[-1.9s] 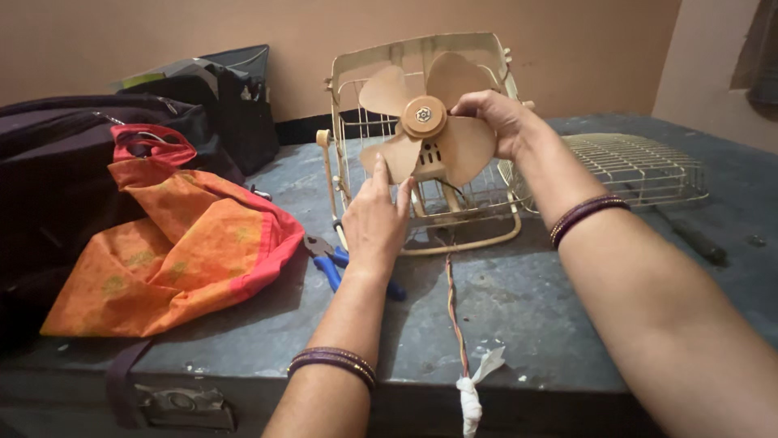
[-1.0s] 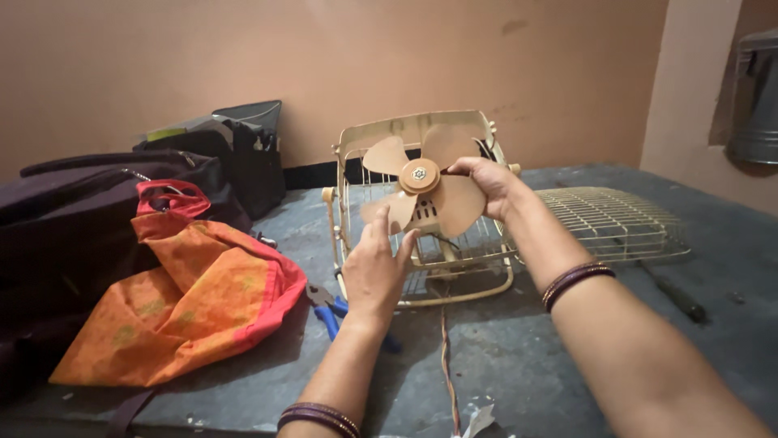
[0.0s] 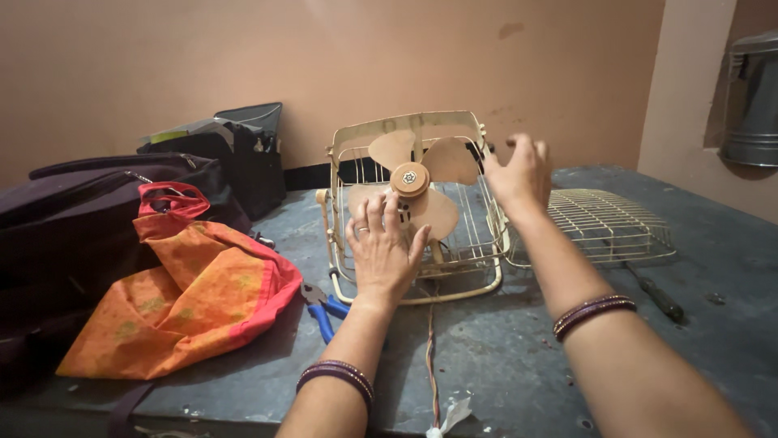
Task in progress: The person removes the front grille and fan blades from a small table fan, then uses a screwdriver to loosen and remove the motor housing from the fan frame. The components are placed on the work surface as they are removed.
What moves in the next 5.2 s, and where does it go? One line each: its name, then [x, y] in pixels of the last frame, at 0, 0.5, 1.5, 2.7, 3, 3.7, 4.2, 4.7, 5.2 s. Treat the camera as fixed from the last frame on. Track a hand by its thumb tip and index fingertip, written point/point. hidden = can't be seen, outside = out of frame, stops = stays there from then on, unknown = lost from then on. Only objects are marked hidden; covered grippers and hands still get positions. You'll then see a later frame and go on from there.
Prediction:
tan four-blade fan propeller: [411, 181] [410, 184] [397, 179] [397, 179] [397, 179] [404, 169] [404, 172] [404, 171] [402, 165]
left hand: [428, 232]/[392, 193] [426, 239]/[394, 196] [387, 229]/[326, 239] [358, 222]/[340, 222] [353, 217]/[338, 216] [379, 165]/[359, 168] [412, 162]/[378, 164] [429, 184]/[390, 168] [400, 182]/[398, 187]
right hand: [494, 156]/[514, 141] [491, 172]/[506, 171] [482, 176]/[507, 180] [440, 180]/[455, 202] [442, 195]/[443, 207] [439, 194]/[441, 209] [438, 196]/[442, 208] [439, 180]/[440, 205] [497, 141]/[470, 163]

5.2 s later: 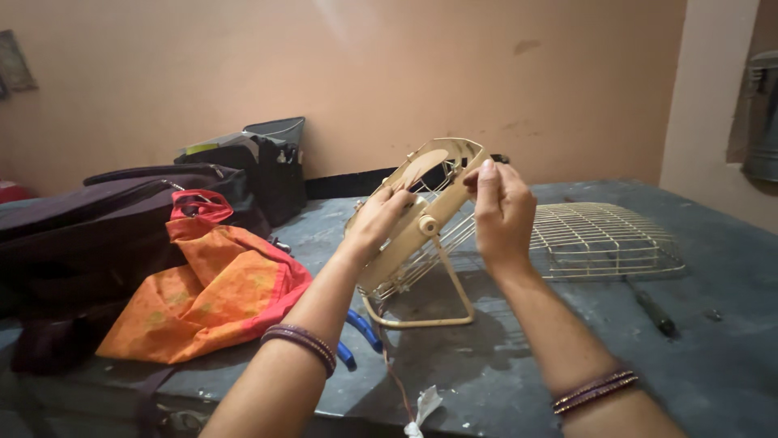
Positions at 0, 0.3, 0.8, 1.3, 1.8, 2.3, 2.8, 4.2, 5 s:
tan four-blade fan propeller: [407, 181] [410, 178] [390, 189] stops
left hand: [408, 195]/[408, 199] [404, 195]/[407, 198] [405, 196]/[407, 190] [406, 197]/[399, 191] [411, 199]/[394, 187] [410, 199]/[400, 187] [409, 200]/[401, 191] [401, 195]/[406, 192] [395, 197]/[407, 193]
right hand: [490, 161]/[468, 180] [486, 162]/[474, 170] [417, 184]/[413, 183] [426, 186]/[433, 189] [432, 182]/[439, 185] [427, 178]/[436, 180] [417, 182]/[426, 184] [406, 188]/[413, 193] [399, 191]/[409, 200]

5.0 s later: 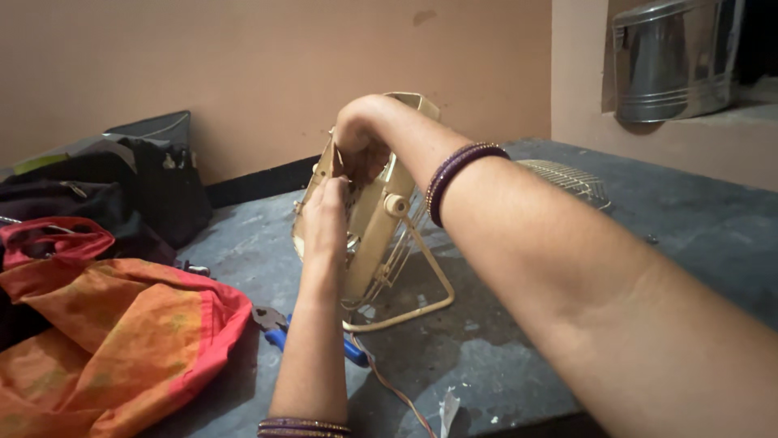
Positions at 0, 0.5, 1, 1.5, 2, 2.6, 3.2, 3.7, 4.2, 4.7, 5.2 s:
tan four-blade fan propeller: [334, 167] [334, 170] [335, 168] [334, 175] [337, 169] [338, 170] [336, 167] [339, 168] [333, 168] [331, 165] [315, 171]
left hand: [337, 179]/[348, 175] [334, 183]/[348, 185] [345, 182]/[342, 173] [359, 186]/[345, 172] [359, 184]/[355, 172] [359, 186]/[359, 181] [355, 184]/[359, 181] [358, 185]/[357, 186] [351, 183]/[355, 171] [346, 183]/[351, 159] [326, 175]/[335, 166]

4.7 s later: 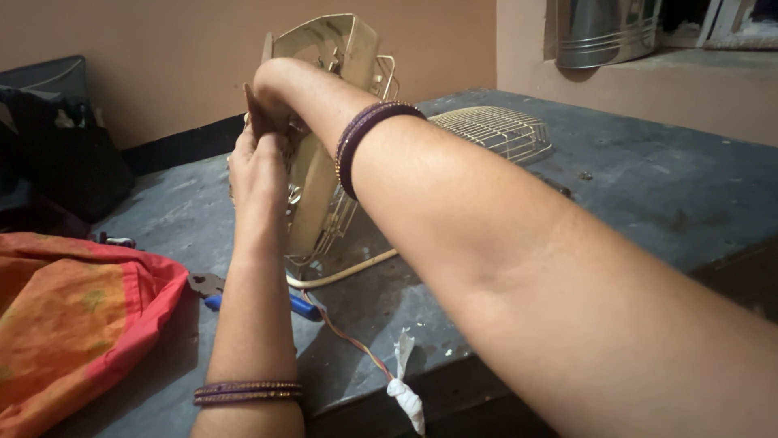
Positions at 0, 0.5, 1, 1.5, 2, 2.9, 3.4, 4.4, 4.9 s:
cream table fan frame with motor and stand: [319, 161] [318, 167] [313, 176] [313, 176] [300, 188] [296, 188] [305, 183] stops
tan four-blade fan propeller: [255, 112] [237, 119] [223, 132] [204, 139] [166, 144] [166, 58] [254, 2] [535, 77] [547, 109]
small metal screw: hidden hidden hidden hidden hidden [339, 78] [387, 66] [542, 144] [548, 195]
left hand: [274, 132]/[278, 104] [248, 122]/[260, 112] [218, 132]/[237, 123] [181, 148]/[196, 133] [139, 157]/[171, 150] [115, 76]/[145, 74] [196, 15]/[221, 9] [509, 78]/[513, 71] [524, 108]/[525, 110]
right hand: [262, 139]/[276, 137] [255, 132]/[265, 125] [239, 135]/[250, 129] [262, 138]/[265, 118] [308, 120]/[298, 108] [348, 79]/[341, 76] [400, 54]/[409, 52] [557, 144]/[560, 136] [566, 193]/[556, 188]

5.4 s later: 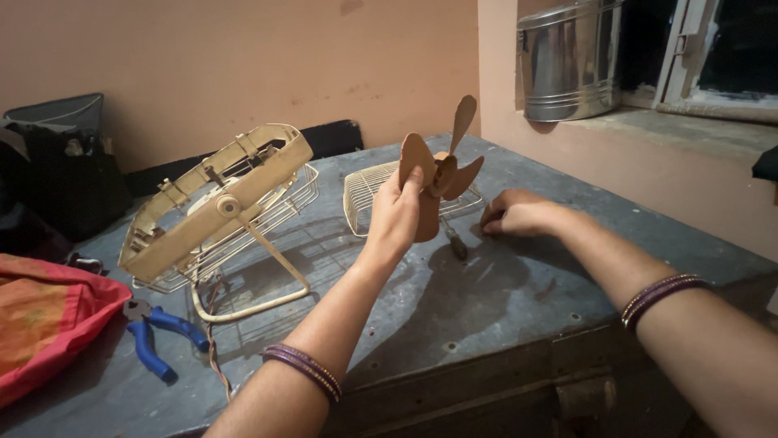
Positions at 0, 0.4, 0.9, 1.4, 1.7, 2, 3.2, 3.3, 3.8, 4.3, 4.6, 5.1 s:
tan four-blade fan propeller: [442, 170] [448, 164] [467, 158] [494, 159] [521, 166] [537, 173] [540, 221] [539, 221] [538, 227] stops
left hand: [418, 167]/[428, 163] [410, 159]/[426, 158] [416, 167]/[432, 160] [418, 168]/[436, 175] [452, 182]/[465, 189] [500, 206]/[490, 206] [522, 224]/[476, 206] [525, 225]/[480, 206] [500, 208]/[486, 207] [417, 184]/[404, 159] [306, 200]/[309, 186] [194, 225]/[180, 207]
right hand: [489, 230]/[483, 226] [494, 158]/[497, 155] [524, 156]/[519, 159] [562, 131]/[557, 128] [611, 116]/[580, 120] [613, 123]/[587, 128] [590, 205]/[591, 204] [591, 207]/[591, 204] [591, 211]/[589, 200] [447, 177]/[450, 170] [359, 177]/[364, 171] [292, 198]/[301, 192]

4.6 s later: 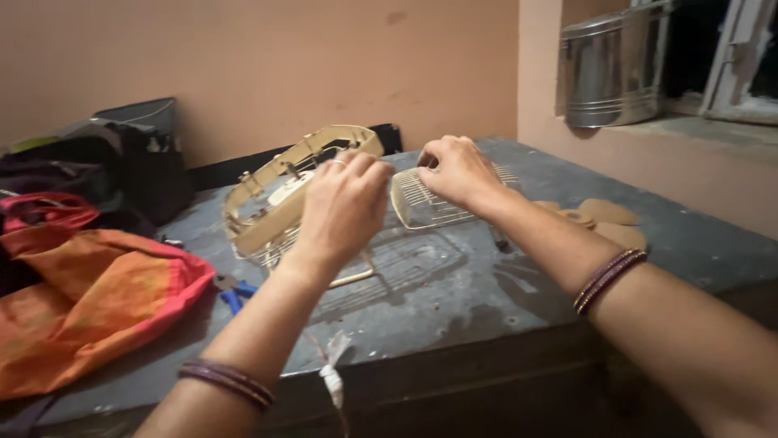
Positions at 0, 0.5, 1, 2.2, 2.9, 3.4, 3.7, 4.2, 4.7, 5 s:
dark-handled screwdriver: [500, 240] [500, 240] [500, 240] hidden hidden hidden [479, 233] [472, 211] [456, 202] [434, 186]
left hand: [385, 185]/[388, 173] [286, 206]/[275, 191] [302, 219]/[275, 193] [408, 229]/[403, 221] [410, 259]/[401, 249] [386, 261]/[377, 251] [379, 260]/[370, 253] [357, 263]/[357, 241] [345, 252]/[349, 204] [334, 228]/[303, 173]
right hand: [421, 170]/[425, 166] [362, 187]/[368, 183] [347, 192]/[351, 192] [450, 226]/[461, 215] [485, 252]/[484, 240] [481, 261]/[483, 248] [490, 252]/[482, 244] [472, 230]/[471, 222] [444, 216]/[452, 210] [407, 170]/[430, 171]

